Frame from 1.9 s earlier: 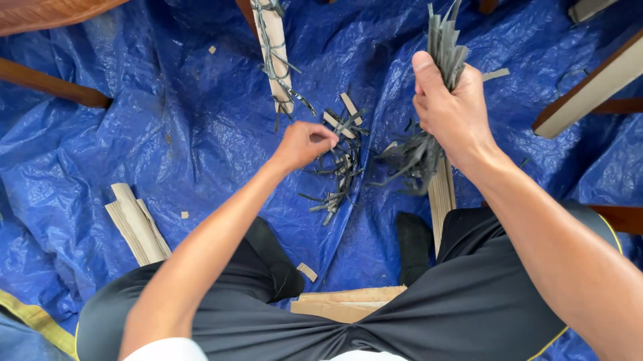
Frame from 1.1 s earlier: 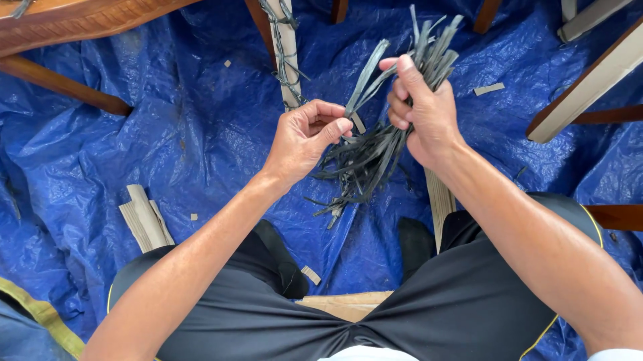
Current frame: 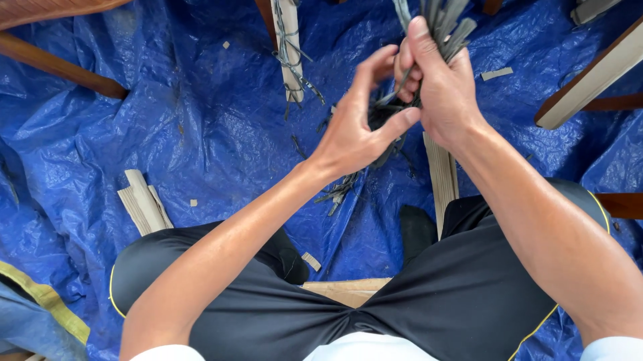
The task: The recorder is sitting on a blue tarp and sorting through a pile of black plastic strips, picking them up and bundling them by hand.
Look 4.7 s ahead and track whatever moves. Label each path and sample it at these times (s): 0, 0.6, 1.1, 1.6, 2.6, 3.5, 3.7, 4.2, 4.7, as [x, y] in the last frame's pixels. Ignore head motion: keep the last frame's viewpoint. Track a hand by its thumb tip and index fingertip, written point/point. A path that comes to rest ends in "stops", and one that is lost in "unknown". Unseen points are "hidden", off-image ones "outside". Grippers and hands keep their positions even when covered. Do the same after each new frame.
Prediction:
bundle of black plastic strips: [422, 70] [496, 94] [508, 103] [455, 97] [483, 86] [414, 126] [424, 107] [456, 79] [459, 80]
black plastic strip: hidden hidden hidden hidden hidden [388, 77] [407, 90] [401, 110] hidden
left hand: [409, 106]/[391, 52] [372, 148]/[373, 140] [369, 166]/[369, 161] [378, 91]/[380, 67] [350, 145]/[354, 141] [370, 98]/[381, 92] [379, 124]/[393, 123] [370, 138]/[381, 139] [355, 136]/[365, 136]
right hand: [420, 23]/[411, 68] [592, 4]/[590, 51] [553, 5]/[565, 59] [443, 33]/[440, 59] [529, 10]/[515, 26] [403, 76]/[382, 91] [443, 41]/[412, 47] [505, 9]/[489, 26] [521, 10]/[516, 34]

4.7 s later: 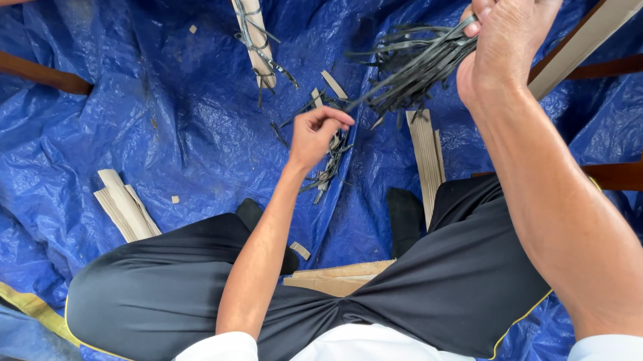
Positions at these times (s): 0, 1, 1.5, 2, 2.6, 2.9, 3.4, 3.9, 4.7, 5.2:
bundle of black plastic strips: [442, 55] [385, 98] [361, 95] [338, 91] [370, 87] [355, 105] [353, 104] [360, 95] [369, 73] [452, 94]
left hand: [336, 123]/[347, 121] [407, 131]/[398, 118] [388, 111]/[377, 117] [362, 100]/[363, 102] [348, 116]/[332, 92] [300, 45]/[277, 2] [338, 74]/[322, 15] [362, 101]/[361, 68] [316, 36]/outside [329, 134]/[334, 132]
right hand: outside [378, 28]/[383, 19] [390, 20]/[376, 22] [325, 125]/[333, 79] [355, 56]/[349, 84] [324, 91]/[348, 115] [326, 109]/[342, 120] [332, 112]/[342, 87] [339, 83]/[353, 92] [416, 22]/[432, 41]

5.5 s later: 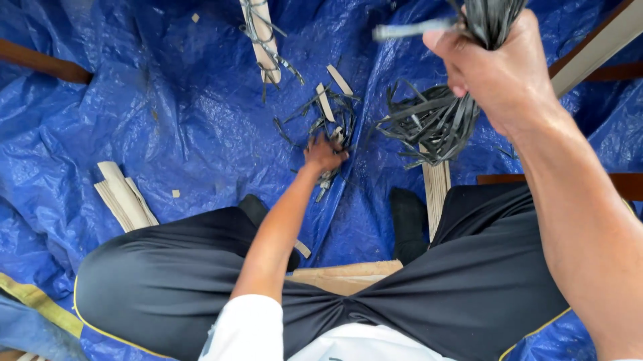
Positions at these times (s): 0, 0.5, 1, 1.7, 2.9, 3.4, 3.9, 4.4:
bundle of black plastic strips: [462, 90] [451, 94] [384, 94] [398, 75] [423, 74] [419, 87] [398, 92] [428, 75]
black plastic strip: hidden [316, 123] [331, 85] [273, 62] hidden hidden hidden hidden
black plastic strip: hidden hidden hidden hidden [272, 137] [293, 131] [357, 85] [359, 100]
left hand: [344, 155]/[341, 148] [316, 126]/[315, 113] [321, 107]/[320, 95] [297, 86]/[303, 83] [279, 158]/[277, 142] [294, 134]/[293, 125] [356, 93]/[365, 84] [356, 110]/[363, 105]
right hand: [427, 36]/[445, 59] [439, 11]/[445, 60] [378, 46]/[344, 61] [383, 23]/[368, 52] [429, 14]/[422, 58] [395, 34]/[409, 63] [363, 73]/[367, 69] [423, 16]/[418, 48]

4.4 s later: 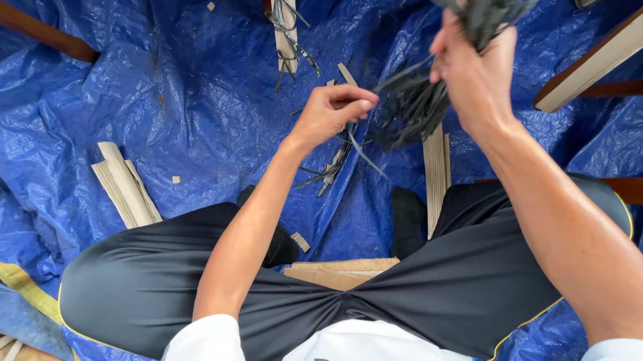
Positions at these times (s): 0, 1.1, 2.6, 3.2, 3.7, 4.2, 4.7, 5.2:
bundle of black plastic strips: [447, 70] [472, 83] [405, 100] [436, 80] [450, 75] [483, 92] [480, 95] [438, 87]
black plastic strip: hidden [335, 144] [357, 72] [379, 91] [364, 110] hidden hidden hidden
short black plastic strip: hidden hidden [299, 165] [315, 168] [300, 170] [253, 168] stops
black plastic strip: hidden hidden hidden hidden hidden [353, 118] [348, 117] [407, 60]
left hand: [366, 103]/[373, 99] [339, 147]/[337, 142] [336, 80]/[333, 88] [355, 103]/[357, 114] [327, 127]/[333, 139] [312, 153]/[314, 139] [342, 114]/[348, 106] [403, 73]/[399, 63]
right hand: [449, 10]/[439, 43] [499, 6]/[480, 52] [408, 53]/[372, 71] [462, 8]/[432, 24] outside/[476, 23] [504, 18]/[527, 42] [486, 11]/[492, 52] [418, 40]/[412, 52]

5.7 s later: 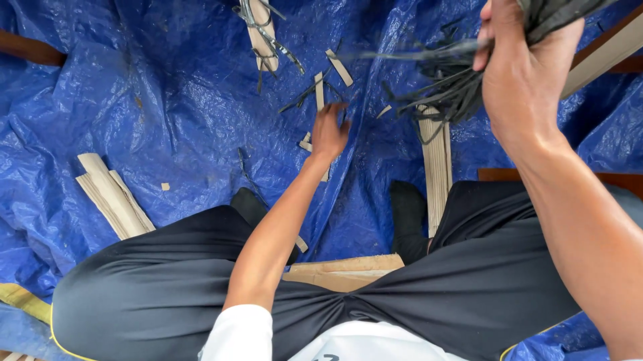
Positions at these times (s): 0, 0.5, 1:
bundle of black plastic strips: [482, 60] [483, 71] [474, 76]
left hand: [350, 119]/[349, 104] [341, 132]/[342, 126] [309, 134]/[301, 122]
right hand: outside/[488, 23] [532, 1]/[510, 28] [482, 4]/[483, 32]

